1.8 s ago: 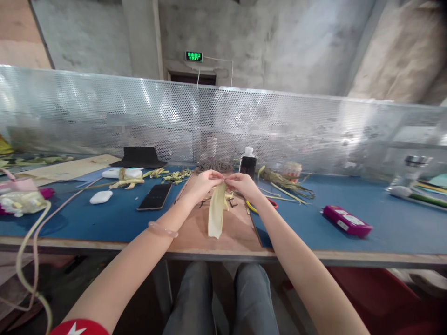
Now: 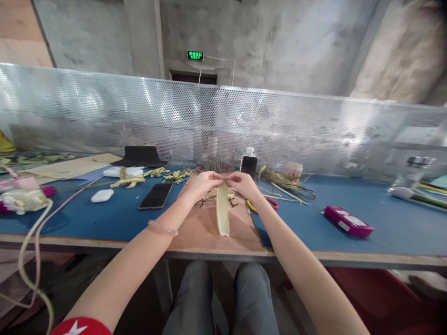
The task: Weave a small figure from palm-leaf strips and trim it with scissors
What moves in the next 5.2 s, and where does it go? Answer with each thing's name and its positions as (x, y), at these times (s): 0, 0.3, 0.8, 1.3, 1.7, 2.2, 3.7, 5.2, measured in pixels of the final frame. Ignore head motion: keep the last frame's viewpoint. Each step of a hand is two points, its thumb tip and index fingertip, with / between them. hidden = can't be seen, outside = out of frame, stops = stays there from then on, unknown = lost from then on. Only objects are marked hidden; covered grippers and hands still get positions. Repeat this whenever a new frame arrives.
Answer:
pale wide palm-leaf strip: (223, 209) (223, 207) (219, 207) (219, 207) (219, 207) (221, 204) (225, 203) (226, 200)

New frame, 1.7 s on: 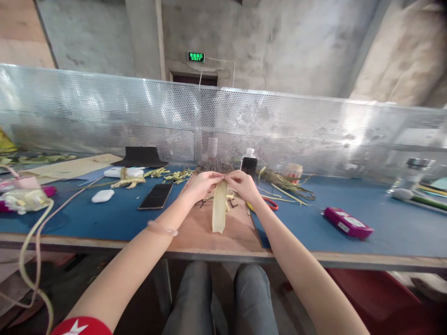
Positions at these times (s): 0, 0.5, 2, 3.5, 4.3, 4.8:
pale wide palm-leaf strip: (219, 207) (221, 205) (225, 204) (226, 200) (225, 198) (225, 197)

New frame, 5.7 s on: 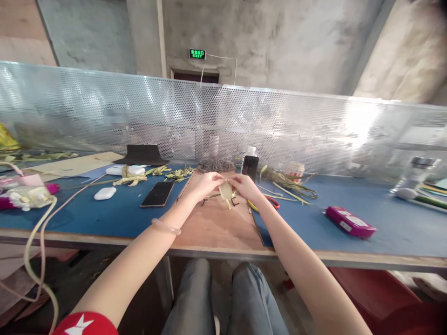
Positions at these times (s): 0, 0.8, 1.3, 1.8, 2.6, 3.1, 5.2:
pale wide palm-leaf strip: (226, 190) (226, 185) (226, 182) (225, 179) (226, 179) (226, 180) (225, 175)

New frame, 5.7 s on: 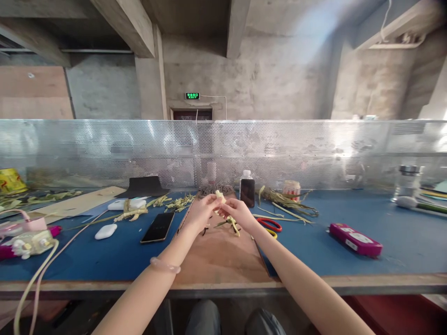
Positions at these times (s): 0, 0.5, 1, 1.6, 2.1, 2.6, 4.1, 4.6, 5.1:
pale wide palm-leaf strip: (220, 197) (219, 197) (222, 197) (230, 202) (240, 219) (244, 223) (254, 214) (247, 215) (254, 222)
scissors with red and yellow handles: (265, 225) (265, 225) (259, 226) (266, 255) (263, 265) (264, 268) (267, 254) (260, 246) (268, 254)
right hand: (220, 204)/(221, 208) (238, 198)/(238, 204) (256, 222)/(256, 220) (259, 251)/(258, 256) (256, 267)/(256, 272) (258, 268)/(258, 277) (261, 249)/(261, 266) (253, 244)/(252, 251) (262, 253)/(257, 257)

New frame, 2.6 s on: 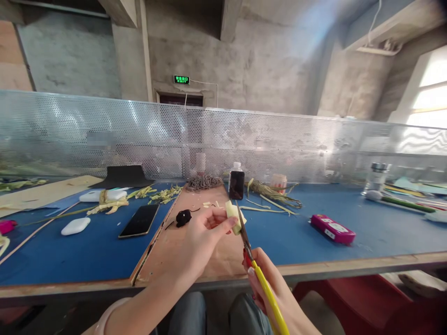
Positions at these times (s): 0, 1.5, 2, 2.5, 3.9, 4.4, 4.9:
pale wide palm-leaf strip: (234, 217) (244, 208) (237, 208) (244, 215) (209, 187) (213, 193) (214, 192)
scissors with red and yellow handles: (253, 263) (255, 241) (246, 231) (254, 238) (261, 223) stops
left hand: (237, 220)/(234, 219) (250, 211)/(247, 209) (240, 209)/(239, 207) (247, 218)/(244, 216) (211, 189)/(211, 188) stops
right hand: (247, 262)/(246, 270) (250, 243)/(249, 259) (242, 237)/(240, 244) (250, 246)/(245, 250) (208, 194)/(214, 193) (215, 196)/(220, 196) (218, 196)/(220, 197)

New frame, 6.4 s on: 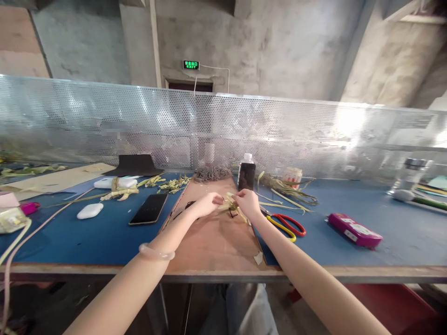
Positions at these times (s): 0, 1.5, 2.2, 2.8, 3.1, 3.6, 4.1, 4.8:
pale wide palm-leaf strip: (230, 197) (238, 188) (239, 196) (229, 180) (227, 182) (241, 191) (251, 199) (260, 207)
scissors with red and yellow handles: (281, 223) (281, 223) (281, 223) (285, 223) (290, 212) (276, 236) (279, 240) (290, 253)
left hand: (221, 207)/(222, 201) (215, 193)/(220, 192) (240, 199)/(246, 193) (230, 187)/(229, 187) (228, 187)/(224, 189) (241, 195)/(238, 197) (251, 204)/(249, 207) (263, 211)/(260, 216)
right hand: (234, 196)/(236, 199) (243, 192)/(243, 192) (250, 202)/(243, 199) (287, 228)/(293, 229) (280, 212)/(288, 217) (262, 235)/(270, 246) (266, 237)/(268, 245) (274, 253)/(289, 269)

